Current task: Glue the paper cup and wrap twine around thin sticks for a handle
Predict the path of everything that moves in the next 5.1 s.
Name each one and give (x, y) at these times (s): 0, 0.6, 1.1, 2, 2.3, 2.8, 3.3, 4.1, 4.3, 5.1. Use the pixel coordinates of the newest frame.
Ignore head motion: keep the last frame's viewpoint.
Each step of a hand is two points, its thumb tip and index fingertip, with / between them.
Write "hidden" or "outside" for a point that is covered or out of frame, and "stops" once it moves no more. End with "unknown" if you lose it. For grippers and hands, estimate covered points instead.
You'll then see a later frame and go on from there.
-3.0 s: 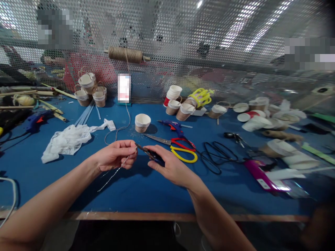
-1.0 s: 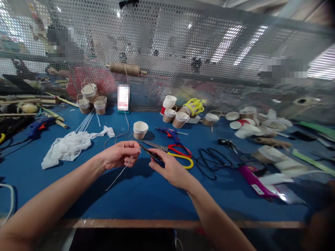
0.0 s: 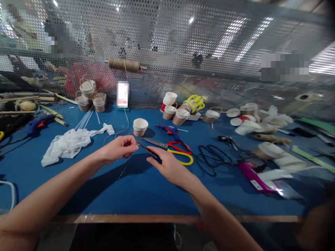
thin twisted silver wire: (128, 161) (117, 154) (127, 158) (136, 170) (132, 174) (131, 175) (133, 174) (137, 168) (137, 168) (134, 157)
left hand: (140, 147)/(134, 149) (136, 142)/(135, 145) (135, 142)/(130, 147) (139, 144)/(134, 150) (138, 147)/(135, 151) (139, 148)/(134, 152) (140, 147)/(134, 151) (141, 148)/(135, 153) (141, 148)/(135, 154) (136, 145)/(129, 146)
right hand: (146, 158)/(143, 147) (145, 153)/(140, 147) (142, 152)/(139, 147) (145, 159)/(143, 142) (144, 160)/(143, 143) (144, 160)/(142, 144) (145, 160)/(141, 146) (145, 161)/(141, 146) (145, 161)/(141, 147) (143, 154)/(141, 142)

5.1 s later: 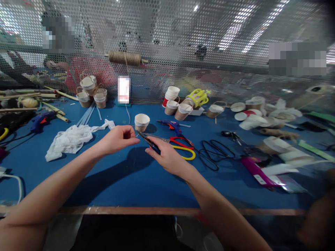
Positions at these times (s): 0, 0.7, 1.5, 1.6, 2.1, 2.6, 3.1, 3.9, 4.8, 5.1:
thin twisted silver wire: (136, 151) (130, 147) (123, 157) (134, 157) (130, 140) (131, 146) (127, 154) (133, 154) (134, 154) (133, 151)
left hand: (138, 140)/(131, 141) (137, 136)/(135, 139) (138, 139)/(134, 143) (139, 140)/(131, 142) (135, 133)/(135, 139) (137, 137)/(132, 142) (139, 141)/(134, 145) (140, 142)/(132, 147) (141, 140)/(138, 145) (140, 138)/(137, 142)

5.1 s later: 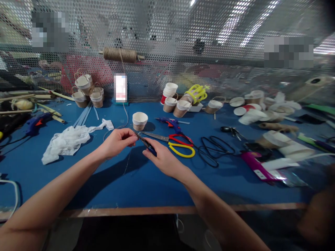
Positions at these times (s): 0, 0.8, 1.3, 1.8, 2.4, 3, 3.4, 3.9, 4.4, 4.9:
thin twisted silver wire: (130, 151) (129, 153) (122, 159) (121, 159) (116, 154) (130, 153) (132, 150) (131, 146) (133, 143) (136, 147)
left hand: (138, 138)/(135, 142) (138, 142)/(133, 143) (139, 141)/(139, 145) (137, 143)/(136, 146) (137, 143)/(137, 146) (138, 144)/(134, 147) (138, 144)/(133, 146) (135, 142)/(136, 147) (136, 143)/(131, 145) (140, 148)/(132, 149)

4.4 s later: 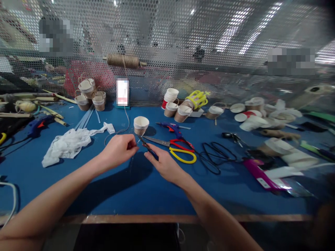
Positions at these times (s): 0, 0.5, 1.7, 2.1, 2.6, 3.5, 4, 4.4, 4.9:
left hand: (137, 148)/(133, 150) (141, 153)/(133, 154) (139, 149)/(131, 151) (139, 149)/(130, 151) (140, 149)/(131, 151) (137, 153)/(132, 156) (136, 150)/(138, 157) (139, 149)/(134, 155) (137, 150)/(132, 154)

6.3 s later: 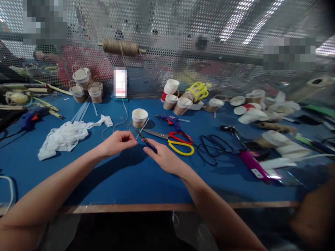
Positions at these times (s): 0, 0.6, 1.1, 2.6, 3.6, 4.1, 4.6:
thin twisted silver wire: (137, 137) (138, 138) (137, 140) (139, 135) (139, 132) stops
left hand: (138, 142)/(133, 145) (140, 145)/(132, 149) (135, 143)/(136, 151) (138, 144)/(133, 147) (138, 144)/(133, 147) (136, 140)/(132, 144) (135, 139)/(132, 143)

